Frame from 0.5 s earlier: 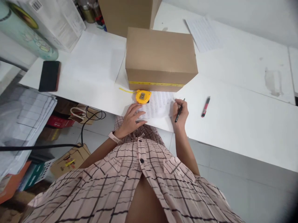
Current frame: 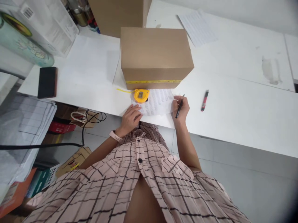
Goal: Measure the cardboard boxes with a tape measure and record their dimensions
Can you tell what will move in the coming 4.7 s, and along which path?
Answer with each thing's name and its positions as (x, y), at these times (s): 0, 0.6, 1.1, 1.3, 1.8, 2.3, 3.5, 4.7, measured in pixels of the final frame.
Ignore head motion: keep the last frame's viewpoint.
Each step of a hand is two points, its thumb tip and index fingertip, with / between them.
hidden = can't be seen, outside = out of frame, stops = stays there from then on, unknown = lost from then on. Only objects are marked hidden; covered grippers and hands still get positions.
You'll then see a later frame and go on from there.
yellow tape measure: (141, 95) (141, 95) (141, 95) (141, 95) (145, 101) (151, 108) (115, 36) (156, 113)
black pen: (180, 107) (196, 149) (195, 138) (187, 122) (182, 106) stops
left hand: (141, 115)/(141, 116) (145, 126)/(144, 122) (160, 125)/(163, 122) (159, 125)/(161, 121) (147, 107)/(147, 95) (155, 117)/(156, 103) unknown
right hand: (175, 101)/(175, 99) (178, 112)/(178, 112) (168, 110)/(166, 111) (177, 108)/(174, 105) (179, 107)/(179, 101) (168, 106)/(162, 103) (193, 53)/(194, 61) (171, 31)/(173, 38)

